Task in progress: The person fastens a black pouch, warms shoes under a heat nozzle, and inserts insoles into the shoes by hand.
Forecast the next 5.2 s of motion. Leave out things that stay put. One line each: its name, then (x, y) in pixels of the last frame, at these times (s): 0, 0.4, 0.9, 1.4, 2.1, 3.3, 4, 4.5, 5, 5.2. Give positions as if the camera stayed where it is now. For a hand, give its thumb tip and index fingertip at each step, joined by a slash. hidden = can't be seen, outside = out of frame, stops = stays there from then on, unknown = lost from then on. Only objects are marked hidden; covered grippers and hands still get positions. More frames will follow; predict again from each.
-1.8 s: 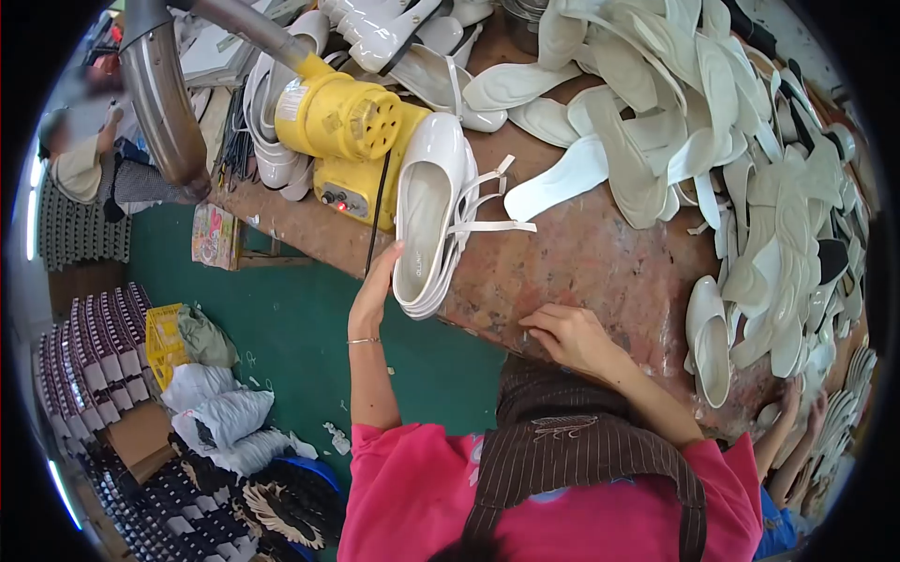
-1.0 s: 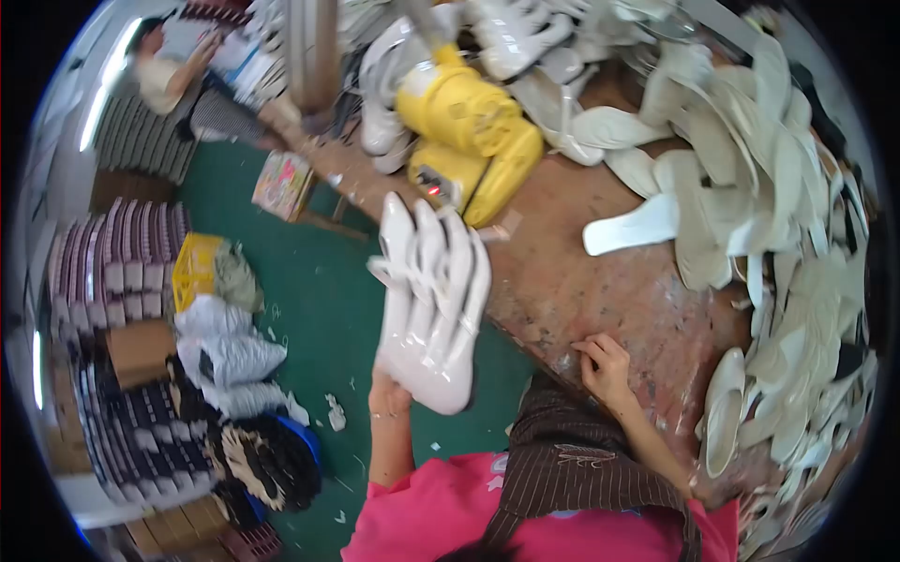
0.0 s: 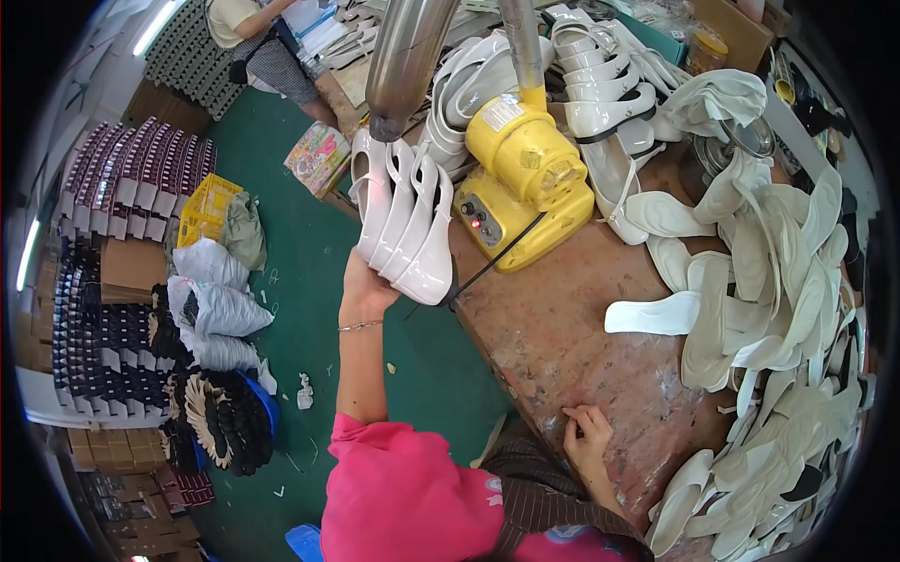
stack of glossy white shoes: (404, 221) (384, 207) (371, 183) (354, 187) (381, 248) (597, 66) (587, 67) stops
white flat shoe with strap: (679, 502) (679, 502) (679, 502) (679, 502) (679, 502) (686, 496) (610, 440) (565, 326) stops
beige cushioned insole: hidden hidden hidden hidden hidden (743, 513) (731, 515) (722, 503) (710, 504) (710, 504)
white cushioned insole: hidden hidden hidden hidden hidden (771, 477) (771, 477) (753, 476) (747, 473) (747, 473)
white cushioned insole: hidden hidden hidden hidden hidden (736, 441) (736, 441) (736, 441) (732, 442) (722, 416)
beige cushioned insole: hidden hidden hidden hidden hidden (780, 403) (780, 403) (780, 403) (781, 399) (773, 372)
left hand: (373, 228)/(398, 213) (362, 226)/(381, 208) (351, 203)/(366, 188) (341, 209)/(356, 186) (370, 286)/(387, 260) (613, 41)/(573, 10) (573, 462)/(604, 451) (639, 423)/(658, 382) (731, 401)/(756, 362) (721, 370)/(746, 336)
right hand: (574, 420)/(570, 411) (573, 420)/(569, 411) (575, 418)/(570, 411) (574, 420)/(570, 411) (574, 419)/(570, 412) (689, 528)/(695, 526) (688, 520)/(709, 526) (688, 527)/(699, 521) (717, 503)/(743, 498) (770, 511)/(786, 512)

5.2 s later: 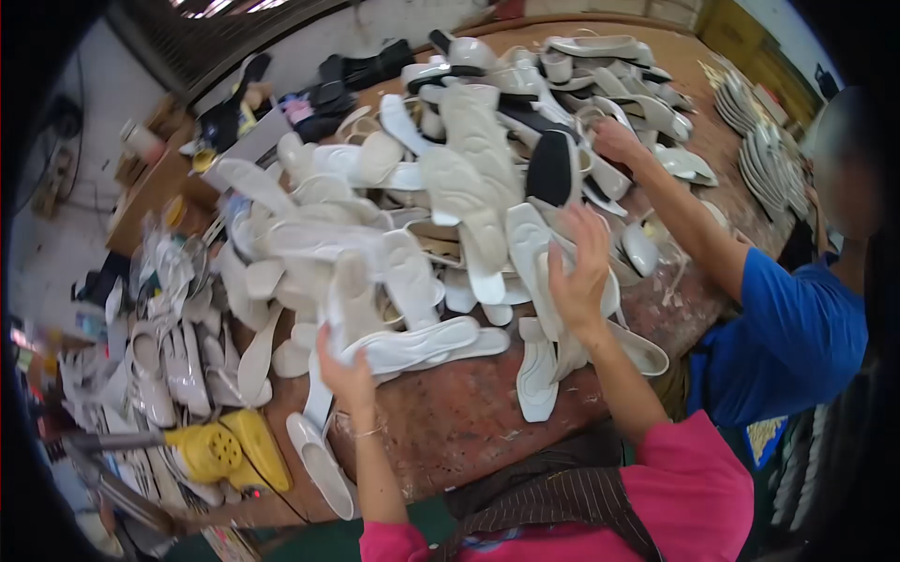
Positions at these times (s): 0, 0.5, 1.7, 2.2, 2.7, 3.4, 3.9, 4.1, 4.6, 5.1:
white flat shoe with strap: (553, 169) (577, 162) (453, 446) (440, 442) (440, 442) (442, 443) (447, 443) (448, 443) (451, 422) (453, 422)
beige cushioned insole: hidden hidden (604, 335) (522, 441) (487, 436) (460, 442) (460, 439) (458, 441) (463, 441) (460, 431)
left hand: (359, 349)/(326, 324) (374, 355)/(315, 333) (438, 479)/(415, 465) (433, 495)/(435, 481) (405, 497)/(388, 486) (435, 486)/(365, 480) (410, 478)/(403, 468) (409, 478)/(402, 471) (501, 481)/(493, 468) (504, 477)/(493, 466)
right hand: (554, 247)/(563, 215) (571, 210)/(579, 198) (639, 356)/(606, 321) (506, 444)/(482, 409) (460, 481)/(441, 472) (436, 479)/(422, 476) (436, 485)/(421, 481) (454, 472)/(440, 468) (460, 446)/(449, 425) (464, 439)/(439, 420)

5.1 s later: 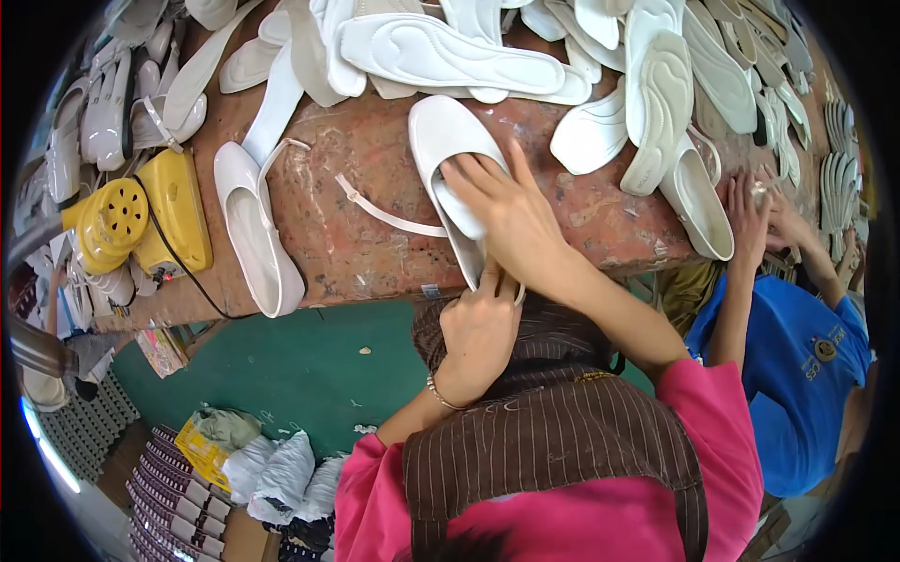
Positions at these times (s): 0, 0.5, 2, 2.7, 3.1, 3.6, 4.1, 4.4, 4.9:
white flat shoe with strap: (464, 190) (467, 183) (440, 191) stops
beige cushioned insole: (468, 208) (472, 204) (431, 208) (434, 214) stops
nested pair of white shoes: hidden (686, 185) (675, 176) (397, 157) (225, 200) (220, 221) (199, 233) stops
beige cushioned insole: (658, 112) (658, 112) (658, 112) (664, 121) (667, 126) (683, 123) (660, 104) (517, 119) (809, 197)
white cushioned insole: (644, 56) (644, 56) (644, 56) (644, 56) (644, 56) (687, 55) (647, 16) (429, 7) outside
left hand: (516, 298)/(505, 276) (513, 300)/(503, 288) (479, 293)/(465, 250) (390, 291)/(312, 217) (238, 275)/(226, 237) (247, 291)/(239, 262) (219, 288)/(187, 278) (519, 171)/(511, 135) outside
right hand: (482, 217)/(454, 175) (487, 233)/(471, 177) (714, 225)/(711, 226) (587, 322)/(575, 252) (660, 175)/(677, 158) (675, 155)/(687, 147) (670, 161)/(676, 142) (581, 215)/(566, 160) (812, 264)/(829, 221)

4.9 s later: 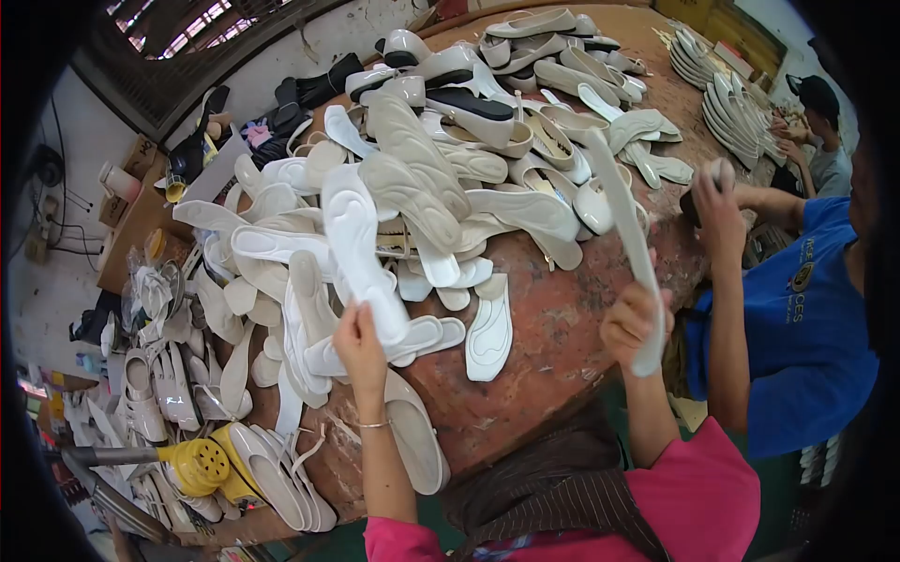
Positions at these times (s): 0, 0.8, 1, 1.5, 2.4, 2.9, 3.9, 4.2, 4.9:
white flat shoe with strap: (415, 433) (360, 432) (331, 443) (338, 454) stops
beige cushioned insole: (418, 443) (367, 443) (337, 453) (343, 465) stops
beige cushioned insole: (630, 246) (502, 146) (548, 122) (555, 367) (452, 428) (455, 431) (449, 410) (476, 441) (469, 422)
white cushioned insole: (361, 253) (408, 315) stops
white flat shoe with strap: hidden (479, 110) (471, 84) (406, 385) (437, 434) (439, 435) (450, 417) (457, 402) (456, 404)
left hand: (370, 307)/(367, 293) (395, 471)/(383, 462) (364, 465)/(346, 457) (391, 428)/(372, 401) (438, 480)/(360, 473) (440, 481)/(357, 485) (458, 467)/(425, 450) (428, 421)/(425, 412) (500, 445)/(434, 432)
right hand: (656, 298)/(642, 252) (482, 112)/(493, 117) (537, 87)/(533, 98) (540, 350)/(520, 332) (439, 476)/(421, 470) (432, 472)/(416, 470) (441, 396)/(431, 377) (485, 450)/(454, 436) (445, 412)/(428, 384)

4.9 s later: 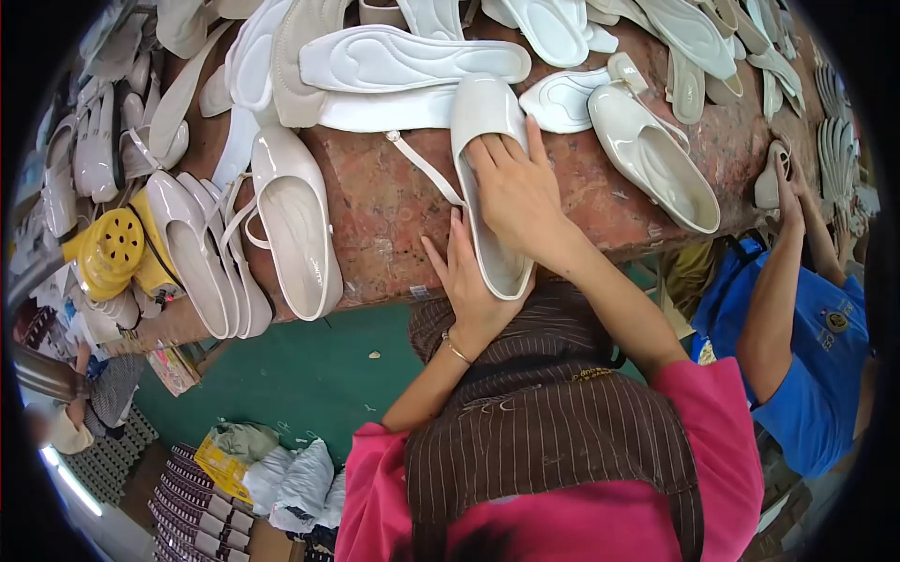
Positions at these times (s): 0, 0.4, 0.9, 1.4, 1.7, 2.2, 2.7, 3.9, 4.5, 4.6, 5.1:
beige cushioned insole: (496, 218) (498, 217) (495, 210) (314, 260) (282, 232) (287, 238) (291, 244) stops
white flat shoe with strap: (492, 187) (495, 184) (490, 178) (333, 203) (279, 209) (284, 214) stops
white flat shoe with strap: (654, 157) (654, 157) (654, 157) (647, 148) (649, 180) (348, 223) (168, 252) (173, 261) stops
white square-toed insole: (567, 98) (567, 98) (567, 98) (567, 98) (567, 98) (567, 98) (579, 94) (498, 218) (520, 241) (525, 233) (512, 223)
left hand: (533, 267)/(460, 217) (535, 269)/(455, 220) (531, 264)/(457, 216) (348, 346)/(302, 334) (323, 289)/(307, 303) (367, 302)/(297, 259) (186, 299)/(165, 272) (405, 267)/(434, 192) (483, 311)/(475, 201) (490, 299)/(477, 207) (462, 255)/(448, 234)
right hand: (484, 191)/(475, 142) (468, 194)/(490, 138) (474, 164)/(482, 149) (685, 182)/(693, 151) (694, 209)/(695, 204) (490, 302)/(483, 274) (608, 118)/(619, 94) (502, 267)/(503, 156) (515, 310)/(487, 238) (517, 298)/(486, 232) (523, 270)/(492, 206)

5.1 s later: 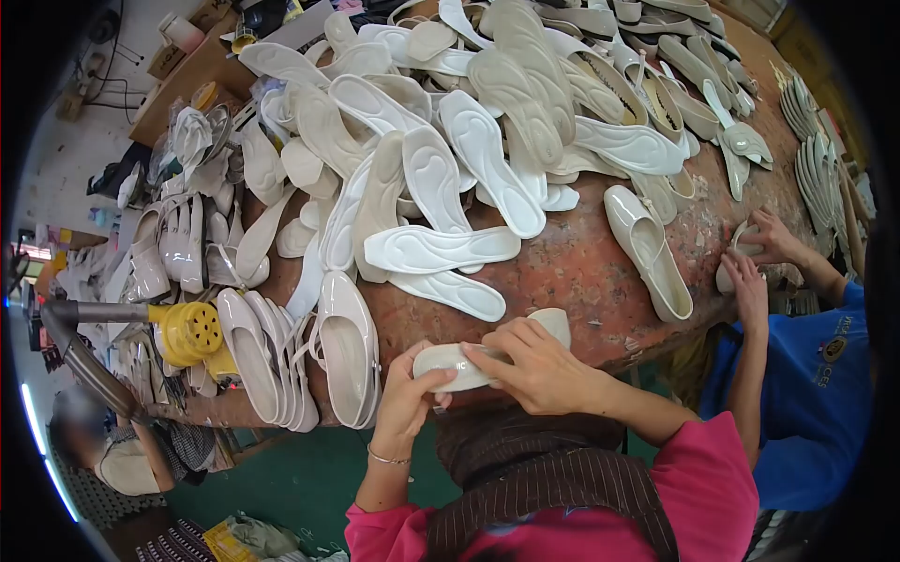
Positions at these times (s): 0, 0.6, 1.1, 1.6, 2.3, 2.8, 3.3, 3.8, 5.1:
white square-toed insole: (492, 354) (519, 352) (528, 274) (613, 251) (621, 258) stops
white flat shoe with strap: hidden hidden (333, 170) (481, 327) (468, 350) (469, 345) (466, 346) stops
beige cushioned insole: (381, 200) (381, 200) (381, 200) (381, 200) (381, 200) (369, 171) hidden hidden hidden
beige cushioned insole: hidden hidden hidden hidden hidden hidden (325, 241) (330, 247) (462, 407)
left hand: (455, 374)/(448, 362) (415, 211)/(411, 203) (255, 154)/(265, 169) (471, 405)/(458, 393) (452, 407)/(451, 394) (446, 405)/(450, 389) (445, 404)/(451, 388) (451, 402)/(456, 386) (454, 394)/(460, 369)
right hand: (498, 384)/(468, 344) (481, 355)/(473, 327) (521, 217)/(491, 224) (619, 187)/(590, 195) (399, 245)/(399, 224) (373, 184)/(383, 175) (486, 78)/(510, 60) (336, 226)/(343, 216) (481, 432)/(446, 386)

